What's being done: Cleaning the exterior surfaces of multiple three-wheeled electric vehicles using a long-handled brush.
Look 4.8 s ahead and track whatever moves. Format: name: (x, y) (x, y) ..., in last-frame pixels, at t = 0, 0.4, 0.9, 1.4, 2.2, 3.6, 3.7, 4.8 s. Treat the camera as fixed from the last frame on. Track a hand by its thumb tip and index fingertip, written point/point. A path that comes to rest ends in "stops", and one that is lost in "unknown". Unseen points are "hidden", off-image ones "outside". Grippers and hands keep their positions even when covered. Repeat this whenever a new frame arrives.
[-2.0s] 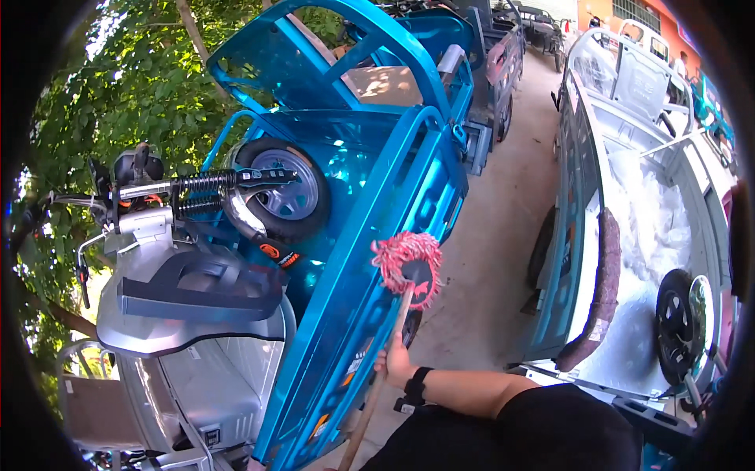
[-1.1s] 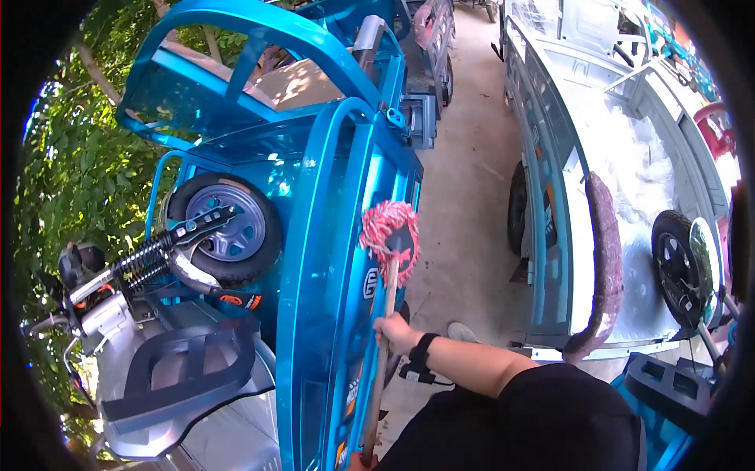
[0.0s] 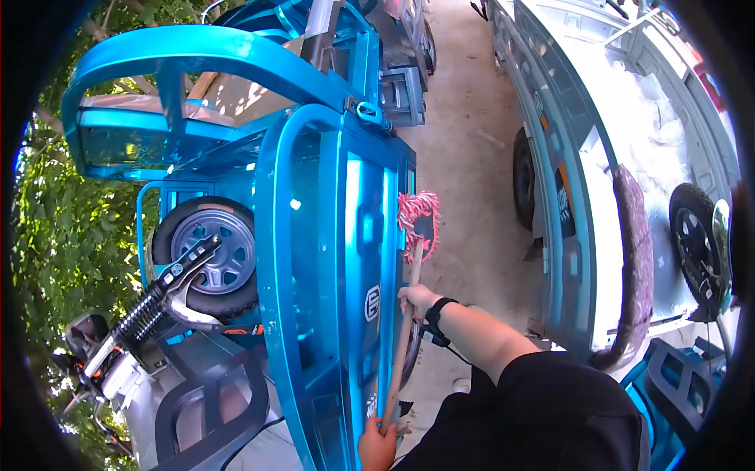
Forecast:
long-handled pink mop brush: (420, 241) (403, 340) (391, 387) (390, 274) outside outside outside outside
left hand: (394, 426)/(383, 420) outside outside (418, 449)/(408, 451) outside outside outside unknown
right hand: (397, 295)/(402, 296) (384, 399)/(388, 400) (387, 451)/(389, 451) (399, 310)/(402, 311) outside (383, 442)/(386, 442) (381, 435)/(385, 436) outside

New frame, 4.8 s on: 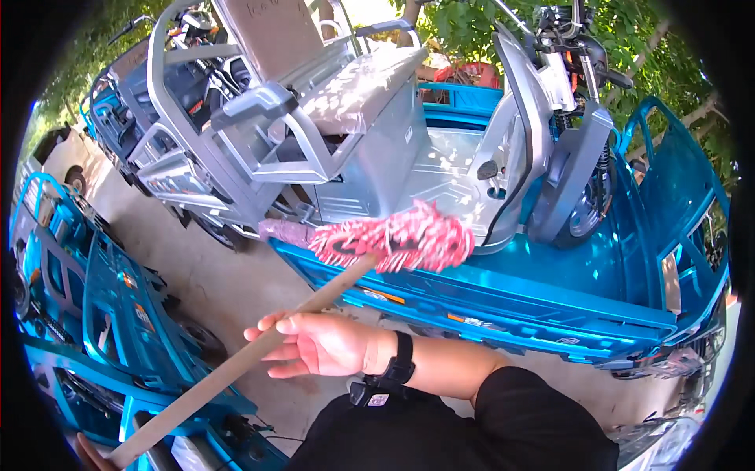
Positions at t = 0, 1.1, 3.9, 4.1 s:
long-handled pink mop brush: (375, 254) (432, 184) (383, 162) (400, 158)
right hand: (291, 322)/(270, 320) (397, 214)/(396, 223) (421, 129)/(424, 133) (418, 122)/(416, 130)

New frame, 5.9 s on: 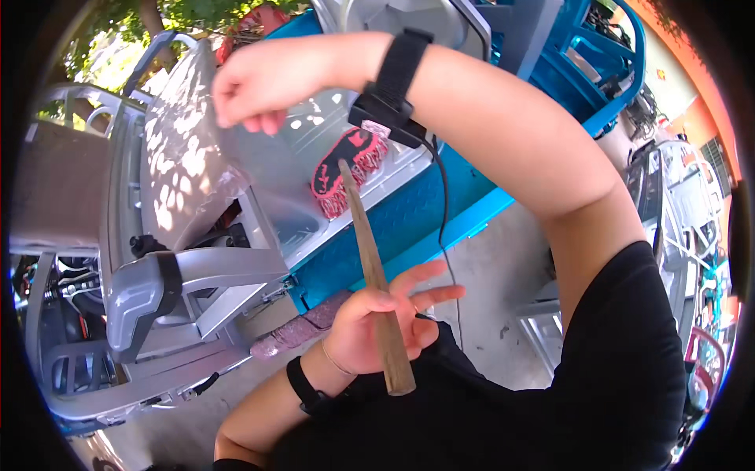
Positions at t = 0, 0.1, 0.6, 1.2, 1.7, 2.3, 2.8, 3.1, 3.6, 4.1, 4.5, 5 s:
long-handled pink mop brush: (348, 177) (359, 175) (335, 175) (366, 181) (370, 179) (390, 179) (382, 172) (374, 167) (345, 168) (311, 175) (317, 168) (296, 105)
left hand: (392, 297)/(442, 266) (419, 279)/(459, 247) (310, 265)/(366, 218) (406, 322)/(446, 323) (395, 308)/(448, 291) (378, 312)/(431, 296) (342, 314)/(399, 308) (347, 310)/(401, 307) (334, 323)/(358, 308) (328, 337)/(342, 317) (368, 305)/(371, 300) (324, 149)/(325, 151)
right hand: (222, 125)/(238, 125) (179, 125)/(199, 127) (274, 20)/(299, 51) (454, 329)/(439, 325) (454, 325)/(458, 325) (458, 338)/(458, 344) (537, 277)/(532, 286) (511, 268)/(503, 270) (233, 22)/(275, 26) unknown

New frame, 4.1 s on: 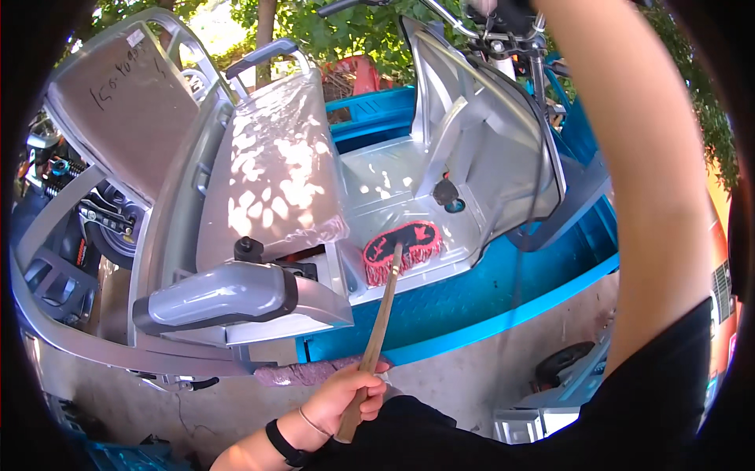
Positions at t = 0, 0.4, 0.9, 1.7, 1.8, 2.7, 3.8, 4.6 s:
long-handled pink mop brush: (398, 254) (392, 246) (381, 183) (386, 140) (389, 147) (380, 182) (371, 166) (378, 258)
left hand: (374, 384)/(384, 371) (409, 366)/(408, 364) (399, 232)/(399, 234) (411, 193)/(407, 195) (411, 208)/(407, 211) (407, 288)/(407, 285) (418, 245)/(413, 241) (444, 338)/(442, 332)

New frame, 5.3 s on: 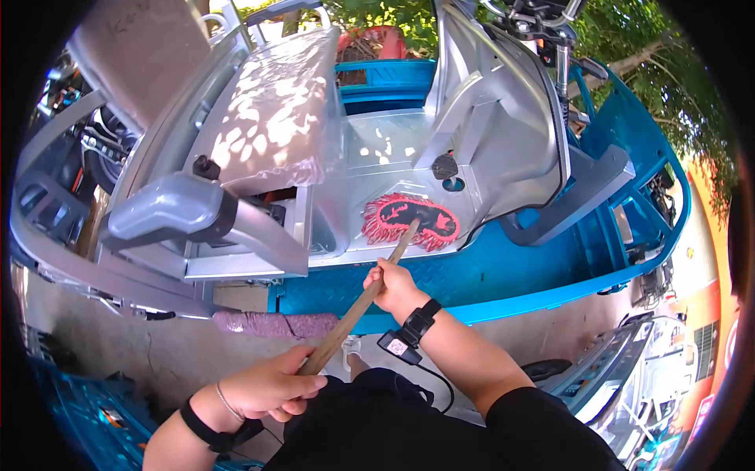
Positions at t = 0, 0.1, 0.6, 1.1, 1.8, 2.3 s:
long-handled pink mop brush: (412, 227) (427, 213) (443, 195) (477, 189) (472, 176) (483, 191)
left hand: (324, 386)/(328, 366) (348, 361)/(349, 345) (350, 368)/(355, 338) (319, 366)/(325, 329) (371, 153)/(358, 137) (416, 152)/(406, 123)
right hand: (380, 258)/(379, 265) (397, 244)/(394, 251) (395, 243)/(395, 249) (418, 215)/(421, 236) (421, 164)/(417, 163) (439, 173)/(442, 177)

